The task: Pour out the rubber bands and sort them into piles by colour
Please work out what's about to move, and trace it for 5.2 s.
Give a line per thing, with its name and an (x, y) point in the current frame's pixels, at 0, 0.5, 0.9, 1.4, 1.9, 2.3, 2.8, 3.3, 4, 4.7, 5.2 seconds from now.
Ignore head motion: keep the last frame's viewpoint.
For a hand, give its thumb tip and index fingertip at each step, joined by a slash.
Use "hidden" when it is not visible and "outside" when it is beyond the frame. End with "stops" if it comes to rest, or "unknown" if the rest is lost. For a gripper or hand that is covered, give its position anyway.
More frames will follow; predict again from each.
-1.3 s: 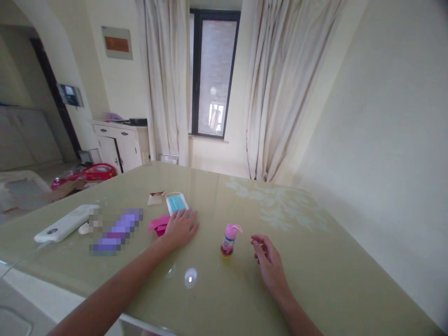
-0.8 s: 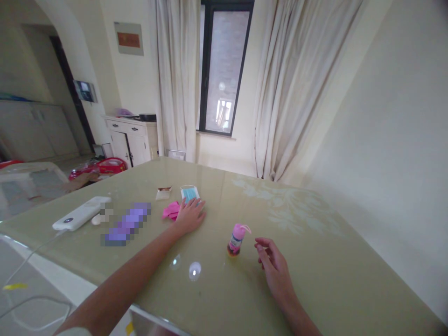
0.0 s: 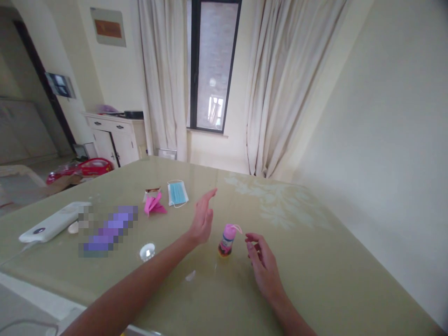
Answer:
clear plastic bottle: (226, 245) (240, 234) (242, 240) (233, 237) (231, 235) (232, 233) (216, 247) (216, 247) (229, 254) (235, 232) (238, 223)
pink bottle cap: (230, 231) (248, 227) (253, 232) (243, 230) (239, 229) (241, 229) (237, 232) (238, 228) (254, 234) (276, 230) (275, 230)
bunch of coloured rubber bands: (225, 248) (235, 244) (242, 241) (233, 237) (231, 235) (232, 233) (213, 250) (214, 248) (226, 255) (236, 233) (238, 223)
left hand: (212, 210)/(216, 194) (240, 234)/(244, 229) (242, 244)/(243, 237) (240, 241)/(238, 234) (239, 239)/(237, 223) (238, 240)/(236, 224) (235, 245)/(242, 235) (235, 234)/(237, 238) (247, 234)/(248, 251) (228, 214)/(230, 210) (227, 219)/(231, 219)
right hand: (250, 243)/(246, 239) (239, 224)/(241, 225) (246, 224)/(246, 235) (239, 230)/(239, 223) (240, 236)/(235, 229) (237, 233)/(237, 224) (236, 240)/(236, 230) (236, 236)/(234, 216) (253, 233)/(249, 226) (273, 232)/(272, 227) (258, 228)/(260, 214)

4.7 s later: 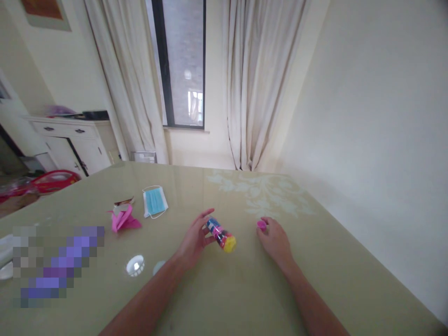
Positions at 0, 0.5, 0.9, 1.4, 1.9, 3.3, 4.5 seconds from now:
clear plastic bottle: (221, 235) (223, 225) (222, 222) (201, 215) (201, 216) (213, 203) (200, 213)
bunch of coloured rubber bands: (221, 236) (223, 224) (222, 222) (201, 215) (201, 216) (214, 202) (200, 213)
left hand: (211, 217)/(213, 212) (211, 222)/(215, 221) (209, 218)/(215, 218) (193, 213)/(196, 209) (193, 214)/(196, 210) (197, 219)/(195, 214) (210, 217)/(203, 214)
right hand: (260, 226)/(259, 221) (243, 227)/(244, 211) (223, 221)/(225, 207) (199, 210)/(201, 195) (198, 210)/(200, 195) (212, 198)/(220, 193) (210, 201)/(203, 200)

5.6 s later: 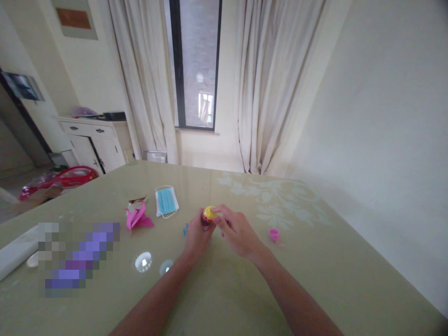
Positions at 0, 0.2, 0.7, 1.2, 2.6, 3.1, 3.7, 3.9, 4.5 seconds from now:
clear plastic bottle: (208, 216) (209, 217) (209, 219) (211, 221) (228, 216) (226, 218) (224, 221) (228, 213) (225, 220)
bunch of coloured rubber bands: (208, 216) (209, 217) (209, 219) (211, 221) (230, 214) (227, 217) (225, 219) (229, 211) (225, 220)
left hand: (217, 219)/(211, 220) (218, 218)/(211, 220) (217, 221)/(212, 222) (217, 222)/(212, 224) (217, 237)/(216, 223) (217, 236)/(216, 226) (221, 243)/(218, 225) (222, 243)/(218, 224) (221, 228)/(222, 226)
right hand: (222, 212)/(214, 211) (241, 205)/(229, 194) (218, 216)/(212, 207) (217, 222)/(212, 219) (224, 220)/(227, 214) (224, 221)/(224, 209) (222, 223)/(222, 213) (224, 217)/(225, 208) (229, 209)/(229, 190)

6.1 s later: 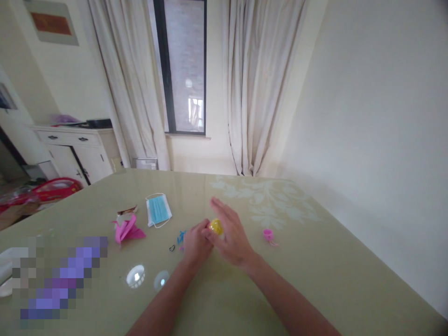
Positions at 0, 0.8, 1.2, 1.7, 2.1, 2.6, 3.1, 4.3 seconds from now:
clear plastic bottle: (213, 228) (222, 212) (218, 219) (220, 216) (218, 219) (224, 211) (219, 220) (219, 217)
bunch of coloured rubber bands: (214, 227) (225, 211) (220, 216) (221, 215) (219, 216) (225, 210) (220, 219) (220, 214)
left hand: (212, 231)/(211, 233) (213, 219)/(210, 219) (220, 227)/(219, 218) (219, 226)/(216, 217) (219, 231)/(218, 220) (215, 222)/(210, 219) (219, 228)/(220, 219) (218, 236)/(223, 221)
right hand: (211, 226)/(214, 199) (233, 200)/(231, 202) (224, 207)/(222, 206) (227, 206)/(223, 204) (224, 209)/(220, 205) (232, 202)/(229, 200) (225, 210)/(220, 207) (221, 217)/(219, 203)

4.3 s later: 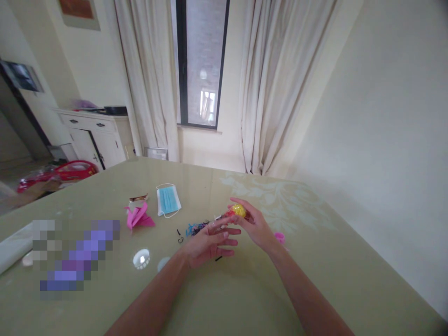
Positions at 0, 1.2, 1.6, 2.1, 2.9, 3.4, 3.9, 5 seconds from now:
bunch of coloured rubber bands: (234, 213) (233, 213) (235, 211) (237, 209) (219, 234) stops
left hand: (228, 234)/(233, 219) (231, 227)/(232, 217) (224, 220)/(222, 220) (220, 214)/(221, 216) (212, 220)/(212, 216) (223, 216)/(220, 219) (218, 214)/(217, 212) (216, 212)/(214, 212)
right hand: (232, 215)/(230, 200) (234, 211)/(232, 204) (244, 204)/(240, 200) (243, 205)/(243, 195) (233, 210)/(236, 198) (241, 203)/(241, 196) stops

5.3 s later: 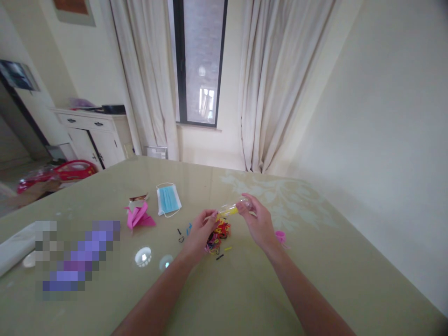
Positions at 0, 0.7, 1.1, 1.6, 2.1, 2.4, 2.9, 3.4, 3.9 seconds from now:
clear plastic bottle: (233, 209) (233, 209) (226, 216) (235, 207) (236, 204) (236, 206) (227, 212) (225, 213) (235, 208)
left hand: (218, 212)/(218, 214) (221, 215)/(222, 217) (228, 222)/(231, 214) (225, 220)/(228, 216) (221, 214)/(217, 215) (223, 215)/(216, 212) (230, 230)/(229, 212) (231, 227)/(233, 220) (223, 219)/(220, 220)
right hand: (238, 202)/(240, 195) (240, 203)/(238, 199) (233, 207)/(231, 206) (244, 200)/(241, 202) (244, 199)/(243, 197) (244, 198)/(244, 195) (236, 205)/(234, 199) (234, 207)/(232, 201) (243, 201)/(241, 198)

